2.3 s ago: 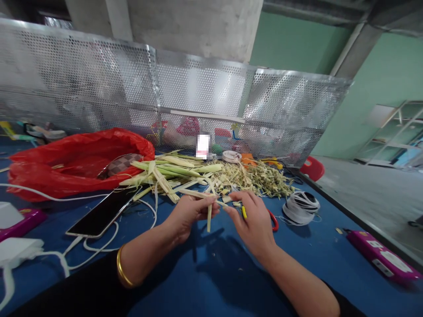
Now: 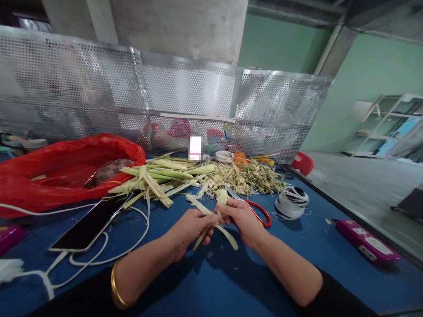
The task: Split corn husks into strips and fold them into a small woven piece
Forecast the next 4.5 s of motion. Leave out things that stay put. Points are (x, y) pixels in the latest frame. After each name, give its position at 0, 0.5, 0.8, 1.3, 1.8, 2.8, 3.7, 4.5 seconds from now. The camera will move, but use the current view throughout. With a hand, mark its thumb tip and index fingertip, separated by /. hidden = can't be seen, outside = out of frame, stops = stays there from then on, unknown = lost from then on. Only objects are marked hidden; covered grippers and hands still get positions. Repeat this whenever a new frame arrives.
woven corn husk piece: (213, 219) (206, 202) (208, 204) (208, 206) (208, 205) (216, 219) (219, 220) (215, 215)
left hand: (224, 215)/(220, 227) (215, 202)/(215, 204) (216, 204)/(212, 202) (211, 204)/(206, 199) (217, 205)/(216, 205) (222, 218)/(220, 225) (226, 226)/(218, 240) (221, 208)/(220, 221)
right hand: (217, 204)/(218, 214) (223, 202)/(224, 207) (209, 213)/(216, 228) (210, 221)/(218, 234) (215, 207)/(219, 218) (219, 204)/(226, 214) (217, 208)/(222, 217) (222, 197)/(222, 206)

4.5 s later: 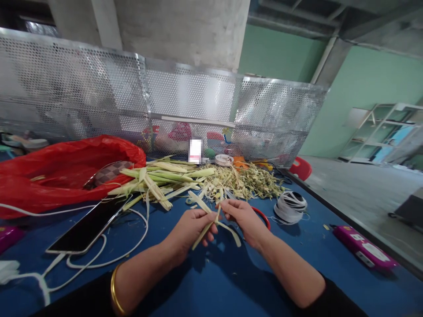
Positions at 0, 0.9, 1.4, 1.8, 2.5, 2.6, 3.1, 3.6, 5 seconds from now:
woven corn husk piece: (215, 219) (210, 212) (211, 211) (216, 217) (210, 208) (207, 206) (206, 209) (208, 206) (212, 212)
left hand: (220, 212)/(219, 225) (217, 212)/(213, 217) (215, 209)/(210, 219) (220, 216)/(223, 220) (216, 208)/(215, 206) (214, 207)/(211, 200) (212, 210)/(209, 202) (213, 207)/(214, 207) (216, 204)/(217, 220)
right hand: (221, 201)/(221, 210) (218, 214)/(223, 224) (219, 213)/(224, 226) (224, 199)/(222, 213) (227, 202)/(226, 205) (219, 210)/(221, 218) (209, 226)/(215, 238) (217, 210)/(219, 213) (229, 198)/(226, 197)

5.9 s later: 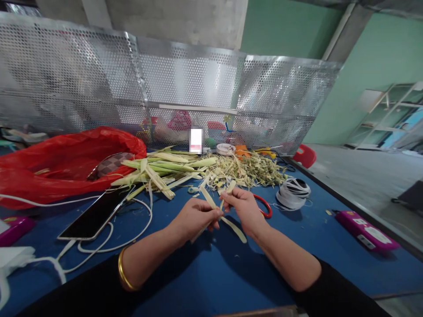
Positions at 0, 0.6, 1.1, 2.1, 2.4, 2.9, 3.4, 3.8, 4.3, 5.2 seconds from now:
woven corn husk piece: (218, 211) (209, 194) (209, 194) (213, 195) (216, 196) (220, 194) (215, 202) (214, 203) (206, 196) (206, 194)
left hand: (226, 211)/(222, 223) (215, 196)/(212, 189) (213, 193)/(213, 190) (212, 187)/(217, 192) (216, 195)/(215, 193) (209, 193)/(208, 188) (221, 202)/(222, 200) (218, 200)/(219, 200) (212, 195)/(209, 192) (212, 195)/(208, 190)
right hand: (223, 191)/(223, 198) (210, 209)/(214, 223) (224, 193)/(221, 191) (221, 195)/(219, 199) (223, 196)/(222, 203) (222, 195)/(221, 198) (223, 198)/(221, 199) (225, 193)/(222, 194) (216, 204)/(217, 212) (216, 204)/(219, 216)

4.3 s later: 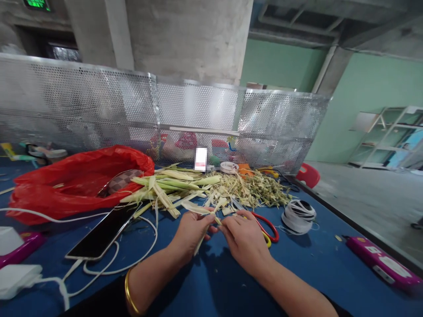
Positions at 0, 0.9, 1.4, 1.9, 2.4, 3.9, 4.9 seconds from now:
woven corn husk piece: (212, 216) (213, 214) (217, 221) (219, 222) (222, 222) (218, 227) (217, 223)
left hand: (218, 215)/(215, 211) (219, 215)/(214, 210) (225, 223)/(222, 219) (225, 226)/(226, 219) (227, 223)/(227, 219) (228, 222)/(225, 232) (224, 228)/(225, 228)
right hand: (222, 225)/(224, 233) (223, 225)/(225, 238) (227, 217)/(225, 219) (236, 208)/(229, 205) (225, 222)/(231, 236) (235, 205)/(233, 200) (224, 225)/(222, 233)

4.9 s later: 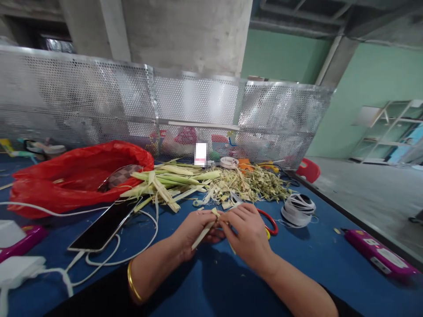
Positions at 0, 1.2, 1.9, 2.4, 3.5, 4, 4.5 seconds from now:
woven corn husk piece: (215, 217) (218, 215) (212, 211) (221, 216) (211, 210) (209, 205) (216, 211)
left hand: (223, 222)/(224, 222) (225, 216)/(228, 212) (215, 213)/(215, 205) (227, 220)/(227, 223) (216, 207)/(214, 208) (212, 205)/(211, 202) (223, 210)/(217, 211)
right hand: (222, 219)/(221, 227) (225, 214)/(224, 220) (226, 216)/(217, 211) (225, 212)/(230, 219) (217, 221)/(217, 226) (222, 212)/(221, 201) (228, 205)/(224, 211)

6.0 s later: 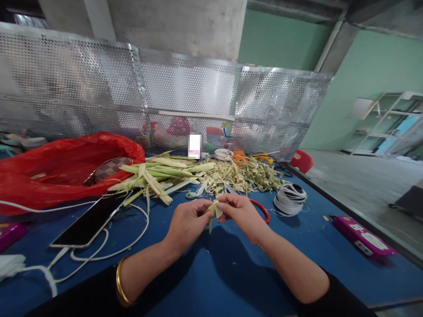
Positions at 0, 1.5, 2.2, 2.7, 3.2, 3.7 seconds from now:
woven corn husk piece: (214, 209) (223, 223) (213, 214) (213, 214) (207, 198) (206, 199)
left hand: (217, 213)/(219, 213) (228, 228)/(228, 234) (224, 214)/(223, 219) (223, 214)/(223, 219) (216, 201)/(216, 200) (214, 199)/(214, 201)
right hand: (216, 204)/(215, 205) (227, 190)/(227, 199) (229, 187)/(225, 194) (222, 197)/(222, 200) (207, 212)/(211, 223) (209, 217)/(213, 230)

